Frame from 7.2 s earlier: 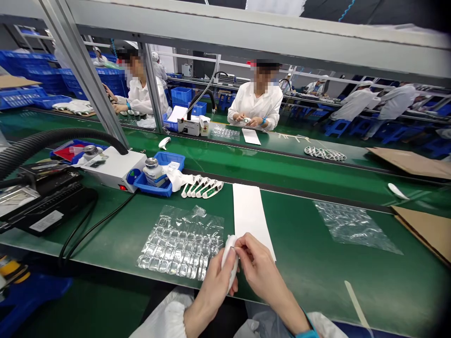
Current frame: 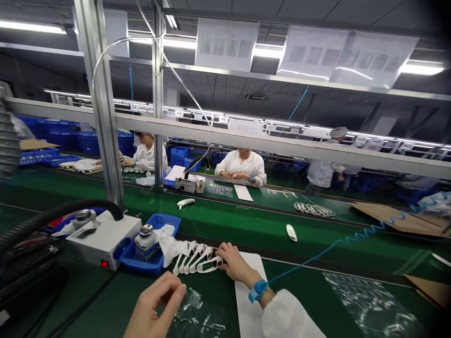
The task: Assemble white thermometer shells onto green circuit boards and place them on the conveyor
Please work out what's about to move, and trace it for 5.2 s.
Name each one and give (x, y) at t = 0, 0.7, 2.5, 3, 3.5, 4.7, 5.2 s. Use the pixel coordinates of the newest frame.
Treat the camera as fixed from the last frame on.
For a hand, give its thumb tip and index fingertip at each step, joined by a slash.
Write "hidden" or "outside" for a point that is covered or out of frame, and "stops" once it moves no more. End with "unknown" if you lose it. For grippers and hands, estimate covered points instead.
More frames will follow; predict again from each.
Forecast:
thermometer body with green circuit board: (209, 264) (185, 312) hidden hidden outside outside outside
white thermometer front shell: (292, 232) (292, 232) (241, 225) outside outside outside outside
left hand: (186, 280)/(183, 306) (192, 321)/(189, 301) unknown
right hand: (223, 266)/(215, 258) (194, 316)/(192, 324) (255, 227)/(255, 231) outside (151, 315)/(147, 323) outside outside

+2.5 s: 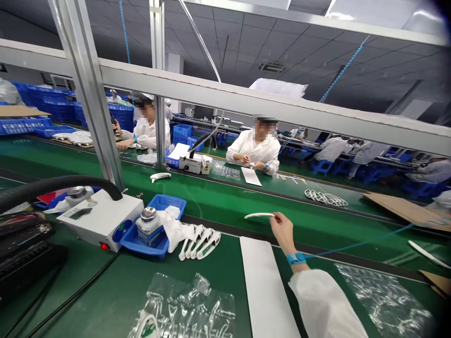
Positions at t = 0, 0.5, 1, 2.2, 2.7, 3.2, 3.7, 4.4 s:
white thermometer front shell: (260, 215) outside hidden hidden hidden hidden hidden hidden
right hand: (269, 215)/(268, 218) outside (157, 301)/(153, 310) outside outside outside outside outside

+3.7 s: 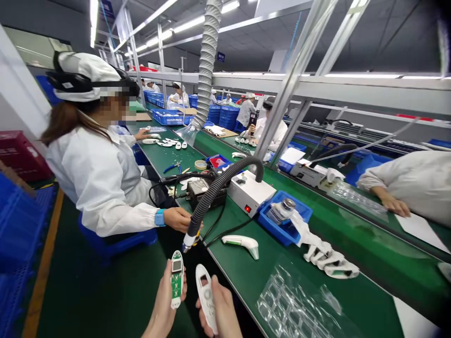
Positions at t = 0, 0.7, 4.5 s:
thermometer body with green circuit board: (177, 279) (155, 273) outside
white thermometer front shell: (206, 298) (173, 274) outside
left hand: (174, 257)/(181, 274) (158, 256)/(168, 273) outside
right hand: (212, 272)/(197, 288) (186, 253)/(174, 271) outside

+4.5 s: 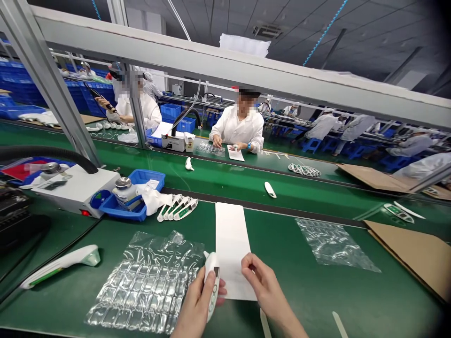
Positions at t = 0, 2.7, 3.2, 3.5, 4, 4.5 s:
thermometer body with green circuit board: (209, 284) (191, 173) stops
white thermometer front shell: (214, 284) (191, 173) stops
white thermometer with green side stripe: (63, 265) (74, 279) (101, 288) (119, 295) (155, 308) (161, 312)
left hand: (214, 269)/(221, 275) (70, 278)/(82, 263) unknown
right hand: (240, 267)/(244, 279) (231, 207)/(233, 204) (243, 276)/(241, 279) (244, 273)/(245, 282) (230, 273)/(233, 287) (168, 294)/(169, 310)

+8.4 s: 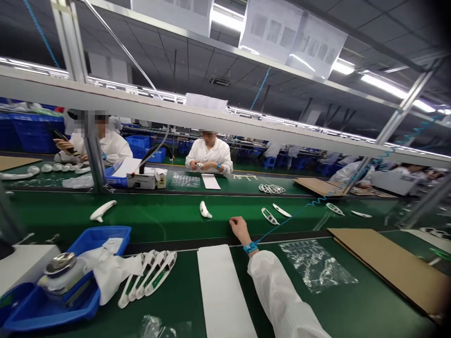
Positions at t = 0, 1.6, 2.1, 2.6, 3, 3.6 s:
thermometer body with green circuit board: (269, 216) (192, 291) outside outside hidden hidden
white thermometer front shell: (281, 210) (199, 330) outside hidden hidden hidden
right hand: (231, 218)/(233, 216) (210, 324)/(201, 307) outside unknown

